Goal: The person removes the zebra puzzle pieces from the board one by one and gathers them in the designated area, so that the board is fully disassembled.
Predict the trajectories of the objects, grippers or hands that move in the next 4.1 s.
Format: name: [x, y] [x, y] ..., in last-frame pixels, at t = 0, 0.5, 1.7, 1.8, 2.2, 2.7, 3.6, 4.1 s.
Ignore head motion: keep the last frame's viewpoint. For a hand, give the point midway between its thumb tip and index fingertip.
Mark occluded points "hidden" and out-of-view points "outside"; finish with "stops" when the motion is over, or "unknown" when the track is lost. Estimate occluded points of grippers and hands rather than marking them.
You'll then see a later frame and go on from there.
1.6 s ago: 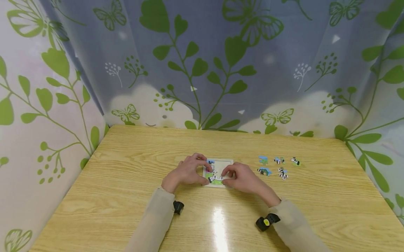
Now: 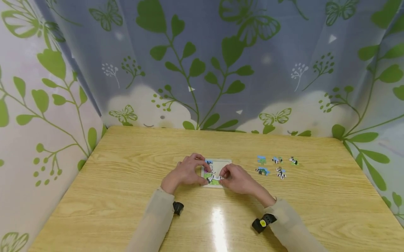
green and white zebra puzzle piece: [216, 180] [220, 177] [283, 170] [288, 171] [298, 175] stops
left hand: [209, 175] [209, 175] [208, 175] [208, 176] [208, 176] [208, 175] [207, 165] [206, 165]
right hand: [220, 177] [225, 174] [284, 167] [288, 167] [297, 169] [296, 170] [253, 166] [229, 165]

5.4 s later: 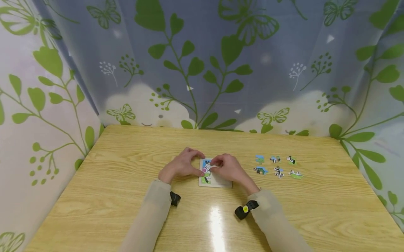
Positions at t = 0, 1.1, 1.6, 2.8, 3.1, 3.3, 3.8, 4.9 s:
blue zebra head puzzle piece: [206, 163] [206, 162] [210, 160] [246, 168] [252, 174] [256, 179] [263, 184] hidden
right hand: [210, 165] [209, 163] [214, 160] [247, 168] [253, 174] [257, 178] [263, 183] [243, 170]

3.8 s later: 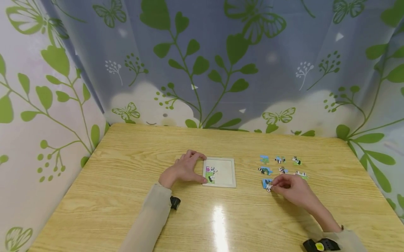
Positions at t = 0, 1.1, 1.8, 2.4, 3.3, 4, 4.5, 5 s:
right hand: [267, 184] [247, 170] [225, 165] [215, 167] [214, 168] [213, 166] [213, 166] [217, 165]

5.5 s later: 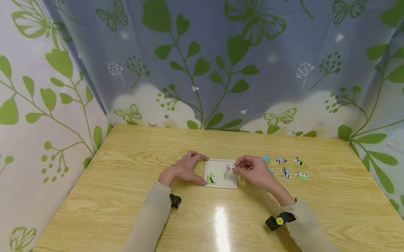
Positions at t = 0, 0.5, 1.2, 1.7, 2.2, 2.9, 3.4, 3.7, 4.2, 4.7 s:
pink zebra muzzle puzzle piece: [230, 169] [252, 173] [277, 183] [286, 187] [288, 186] stops
right hand: [233, 167] [254, 171] [276, 178] [284, 183] [285, 182] [262, 171] [243, 170] [231, 172] [218, 174] [215, 177]

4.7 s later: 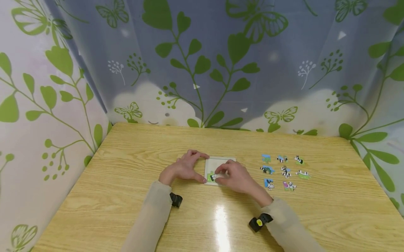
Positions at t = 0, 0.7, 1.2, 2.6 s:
green corner puzzle piece with hoof: [211, 177] [212, 177] [222, 170] [292, 176]
right hand: [215, 175] [216, 174] [225, 168] [292, 172]

